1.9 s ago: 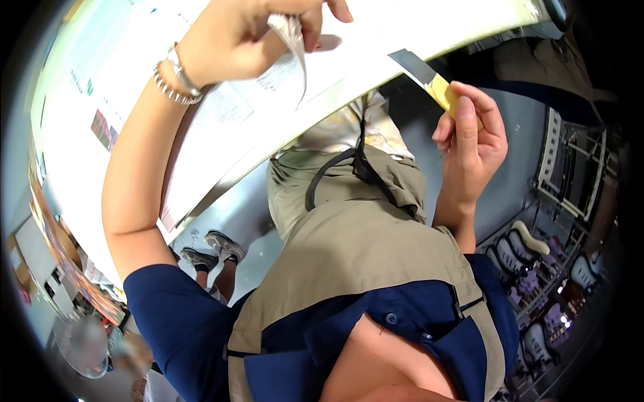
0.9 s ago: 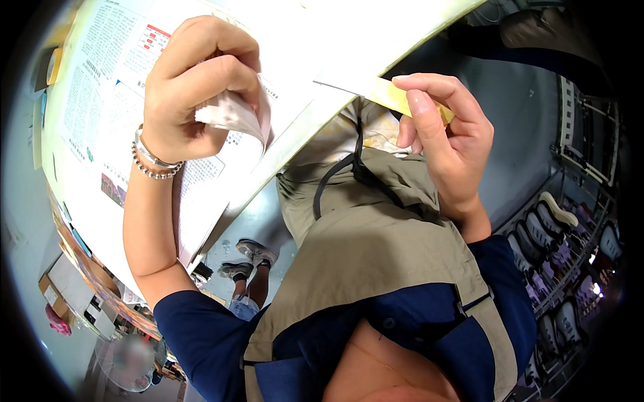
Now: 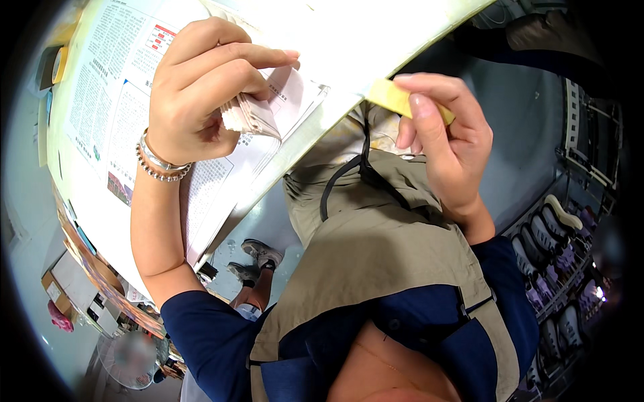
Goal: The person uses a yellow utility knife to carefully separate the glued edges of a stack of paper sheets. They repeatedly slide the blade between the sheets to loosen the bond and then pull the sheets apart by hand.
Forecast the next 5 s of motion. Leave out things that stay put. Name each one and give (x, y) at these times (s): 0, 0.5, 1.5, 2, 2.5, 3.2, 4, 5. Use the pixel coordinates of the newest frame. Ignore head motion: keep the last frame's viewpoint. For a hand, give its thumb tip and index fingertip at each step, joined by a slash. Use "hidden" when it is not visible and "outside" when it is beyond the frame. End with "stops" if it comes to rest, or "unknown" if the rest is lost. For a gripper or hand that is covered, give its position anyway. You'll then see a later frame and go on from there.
yellow utility knife: (384, 95) (308, 37) (386, 36) (384, 60) (347, 57) (311, 121) (247, 251) (377, 95)
stack of newspaper sheets: (247, 136) (241, 136) (239, 138) (240, 136) (245, 138) (202, 161) (199, 177) (238, 132)
left hand: (244, 116)/(245, 92) (241, 130)/(238, 94) (239, 114)/(240, 101) (243, 120)/(243, 94) (248, 109)/(250, 95) (229, 26)/(226, 46) (189, 34)/(197, 54) (258, 112)/(235, 90)
right hand: (417, 99)/(394, 85) (294, 94)/(307, 88) (441, 45)/(400, 22) (427, 44)/(389, 38) (352, 36)/(330, 49) (320, 105)/(301, 113) (255, 239)/(244, 238) (407, 95)/(382, 84)

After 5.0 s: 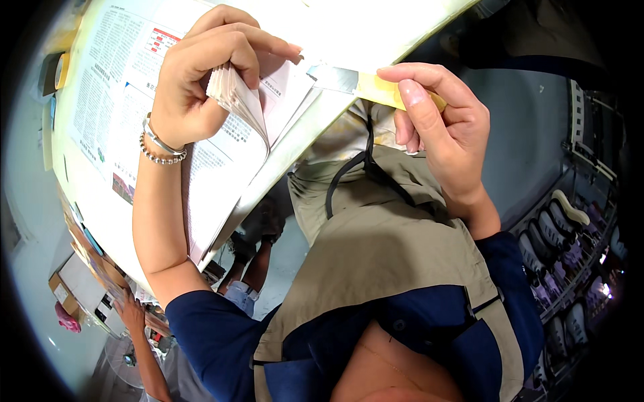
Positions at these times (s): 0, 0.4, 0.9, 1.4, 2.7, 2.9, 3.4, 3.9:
yellow utility knife: (373, 87) (391, 73) (377, 80) (315, 27) (370, 36) (370, 26) (339, 53) (321, 96)
stack of newspaper sheets: (235, 129) (231, 128) (240, 130) (236, 129) (241, 126) (241, 126) (249, 120) (228, 149)
left hand: (253, 109)/(232, 88) (221, 95)/(226, 81) (246, 110)/(239, 89) (255, 121)/(232, 93) (260, 143)/(238, 88) (262, 141)/(240, 88) (260, 113)/(250, 86) (268, 108)/(250, 89)
right hand: (403, 85)/(378, 76) (424, 73)/(399, 62) (407, 78)/(383, 68) (301, 83)/(310, 76) (392, 0)/(365, 19) outside/(365, 10) (343, 29)/(328, 47) (325, 77)/(311, 89)

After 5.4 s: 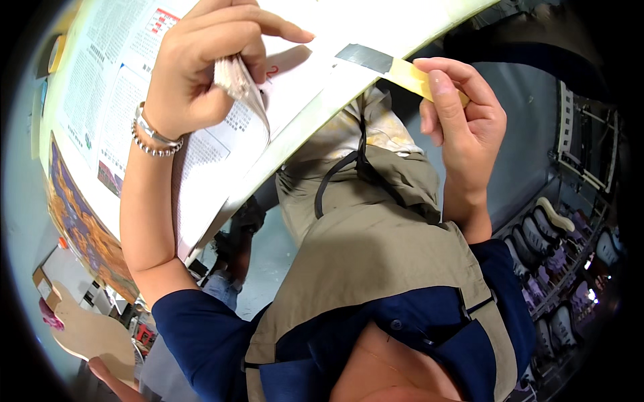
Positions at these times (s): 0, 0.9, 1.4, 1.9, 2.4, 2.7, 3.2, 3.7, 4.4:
yellow utility knife: (402, 73) (391, 79) (382, 86) (321, 26) (313, 31) (317, 30) (355, 13) (386, 63) (365, 61)
stack of newspaper sheets: (233, 121) (245, 113) (245, 113) (244, 116) (237, 119) (240, 116) (246, 113) (246, 112) (250, 109)
left hand: (261, 101)/(234, 77) (231, 88)/(262, 62) (241, 93)/(243, 79) (242, 94)/(238, 80) (242, 102)/(229, 87) (239, 100)/(232, 86) (247, 96)/(241, 79) (258, 111)/(236, 82) (266, 106)/(242, 78)
right hand: (433, 74)/(415, 65) (422, 81)/(404, 72) (411, 86)/(391, 77) (308, 81)/(315, 73) (299, 81)/(312, 78) (294, 82)/(314, 79) (344, 53)/(349, 58) (434, 60)/(393, 45) (394, 39)/(360, 48)

